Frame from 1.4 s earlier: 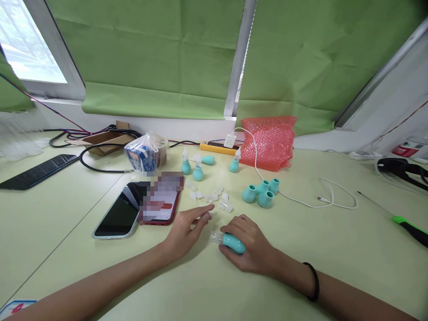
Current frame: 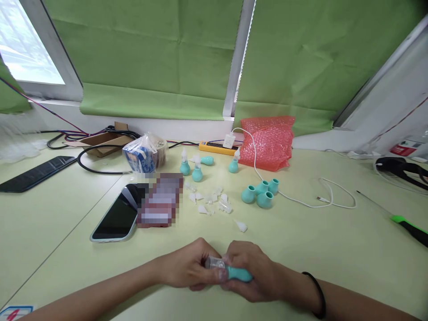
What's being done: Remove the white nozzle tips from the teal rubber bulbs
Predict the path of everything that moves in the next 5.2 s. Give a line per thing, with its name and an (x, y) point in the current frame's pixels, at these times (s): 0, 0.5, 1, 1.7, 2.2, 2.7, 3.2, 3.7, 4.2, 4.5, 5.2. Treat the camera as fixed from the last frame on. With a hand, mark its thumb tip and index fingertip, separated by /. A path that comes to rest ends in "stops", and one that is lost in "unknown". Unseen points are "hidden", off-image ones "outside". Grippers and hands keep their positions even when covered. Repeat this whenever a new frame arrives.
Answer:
teal rubber bulb: (239, 274) (237, 269) (246, 237) (246, 205) (242, 206) stops
teal rubber bulb: (207, 160) (207, 160) (207, 160) (207, 160) (207, 160) (205, 154) (232, 199) (240, 241) (235, 250) (232, 248) (240, 237)
white nozzle tip: hidden hidden hidden hidden hidden hidden (252, 172) (222, 235) (213, 232) (212, 205) hidden
clear plastic connector: (215, 263) (219, 260) (214, 234) (212, 219) (211, 218) (211, 218) hidden hidden hidden hidden hidden
clear plastic connector: hidden hidden hidden hidden hidden hidden (242, 183) (233, 236) (222, 248) (218, 245) (224, 225)
left hand: (229, 269)/(204, 280) (228, 251)/(204, 271) (221, 235)/(213, 241) (207, 224)/(215, 217) (208, 159)/(210, 149) (230, 154)/(228, 150) (241, 204)/(236, 207) (224, 245)/(217, 237) (219, 213)/(211, 231) (212, 206)/(213, 201) (220, 227)/(230, 222)
right hand: (226, 286)/(225, 265) (225, 278)/(229, 267) (239, 244)/(238, 225) (243, 202)/(243, 200) (242, 199)/(243, 193) (241, 205)/(241, 200) (250, 235)/(259, 218) (239, 253)/(225, 254) (237, 264)/(219, 264) (230, 261)/(208, 257) (232, 233)/(229, 231)

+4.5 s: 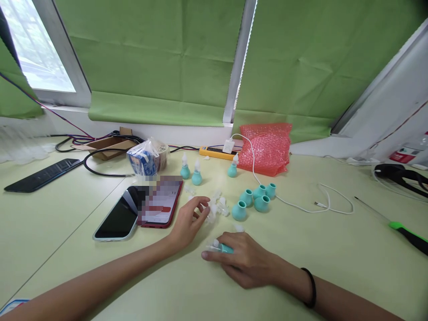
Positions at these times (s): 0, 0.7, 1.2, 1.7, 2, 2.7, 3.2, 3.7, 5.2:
teal rubber bulb: (227, 249) (235, 238) (235, 239) (235, 238) (234, 240) (233, 241) (230, 258) (237, 266) (244, 184)
clear plastic connector: (214, 246) (220, 227) (221, 228) (220, 226) (219, 226) (214, 230) (216, 252) (219, 283) hidden
left hand: (209, 209)/(210, 204) (217, 229)/(226, 224) (218, 227)/(219, 231) (217, 229)/(220, 228) (217, 229)/(217, 232) (206, 215)/(218, 210) (217, 242)/(209, 254) (222, 258)/(210, 278) (215, 230)/(207, 232)
right hand: (225, 262)/(204, 257) (228, 235)/(225, 232) (230, 234)/(226, 235) (228, 234)/(227, 235) (226, 235)/(227, 236) (225, 241)/(224, 235) (220, 264)/(219, 250) (231, 295)/(224, 277) (229, 162)/(235, 165)

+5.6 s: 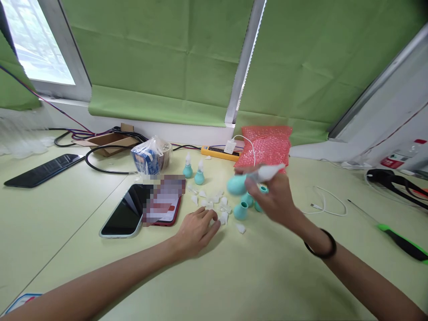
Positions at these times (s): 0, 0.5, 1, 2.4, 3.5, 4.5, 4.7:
teal rubber bulb: (237, 185) (234, 242) (236, 237) (243, 238) (242, 240) (241, 240) (244, 238)
white nozzle tip: (270, 171) (216, 234) (219, 236) hidden hidden hidden hidden
clear plastic connector: (253, 177) (226, 236) (228, 235) (226, 228) stops
left hand: (217, 222)/(215, 225) (226, 241)/(214, 244) (226, 240)/(218, 237) (223, 228)/(229, 221) (222, 231)/(224, 230) (220, 233)/(220, 231) (221, 228)/(222, 230)
right hand: (245, 179)/(240, 175) (225, 243)/(225, 241) (229, 238)/(222, 230) (232, 237)/(233, 231) (232, 238)/(233, 231) (232, 239)/(231, 235) (232, 238)/(235, 236)

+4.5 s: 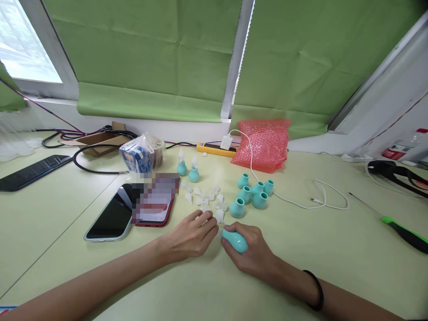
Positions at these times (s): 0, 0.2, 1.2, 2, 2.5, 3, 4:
teal rubber bulb: (235, 240) (238, 238) (230, 253) (230, 260) (238, 279) (240, 259) (257, 210)
clear plastic connector: (220, 229) (220, 231) (208, 249) (208, 230) (208, 219) (216, 229) (216, 229)
left hand: (213, 233)/(213, 231) (214, 227)/(215, 230) (208, 212)/(205, 217) (222, 242)/(206, 261) (213, 208)/(207, 229) (207, 217)/(210, 214) (195, 164)/(189, 145)
right hand: (226, 240)/(225, 234) (226, 238)/(229, 235) (223, 261)/(220, 245) (220, 269)/(225, 256) (231, 286)/(225, 273) (233, 264)/(228, 254) (255, 208)/(253, 203)

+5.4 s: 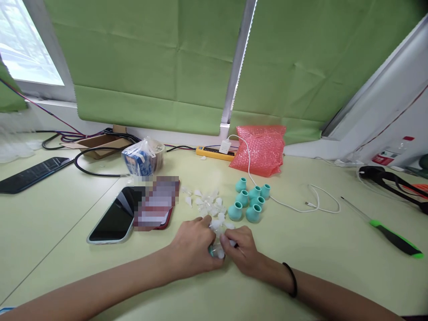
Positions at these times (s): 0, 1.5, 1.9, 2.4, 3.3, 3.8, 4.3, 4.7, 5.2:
teal rubber bulb: (212, 251) (209, 255) (220, 254) (221, 247) (220, 248) (224, 248) (225, 252) (218, 269) (219, 263)
teal rubber bulb: hidden (201, 245) (194, 238) (188, 229) (191, 227) (186, 235) (196, 243) (183, 267) (188, 251)
white nozzle tip: hidden (202, 228) (198, 220) (190, 213) (193, 209) (198, 214) (204, 219) (211, 235) (199, 206)
clear plastic connector: (219, 252) (216, 241) (216, 229) (219, 223) (219, 224) (227, 223) (208, 241) (204, 255) (214, 236)
left hand: (218, 259)/(211, 254) (214, 244)/(223, 225) (209, 231)/(218, 228) (210, 228)/(210, 224) (209, 227)/(209, 232) (203, 212)/(203, 214) (217, 244)/(208, 246) (213, 235)/(203, 260) (206, 225)/(207, 209)
right hand: (222, 239)/(232, 256) (213, 255)/(211, 239) (219, 242)/(214, 239) (218, 241)/(219, 236) (218, 241)/(219, 236) (223, 241)/(225, 236) (214, 255)/(213, 251) (216, 272)/(209, 266) (215, 268)/(209, 252)

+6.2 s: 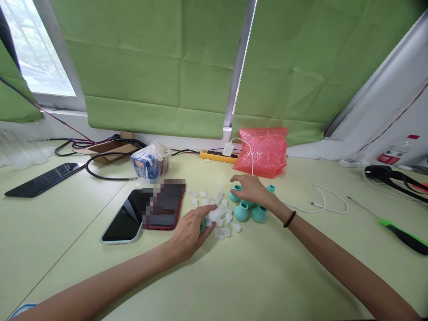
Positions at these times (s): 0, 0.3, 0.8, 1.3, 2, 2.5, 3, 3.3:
teal rubber bulb: (203, 226) (202, 227) (200, 227) (199, 227) (199, 234) (202, 232) (214, 224) (226, 233)
white nozzle tip: (216, 215) (224, 238) (225, 246) (213, 214) (215, 221) hidden hidden hidden
left hand: (212, 223)/(216, 208) (219, 243)/(226, 232) (220, 250)/(228, 237) (210, 222)/(212, 211) (211, 229)/(213, 227) (215, 230)/(219, 221) (209, 212)/(210, 211) (215, 223)/(214, 227)
right hand: (233, 189)/(231, 183) (211, 195)/(199, 193) (197, 202)/(180, 196) (212, 199)/(216, 211) (206, 205)/(222, 215) (218, 189)/(230, 200) (210, 212)/(208, 204) (221, 231)/(216, 216)

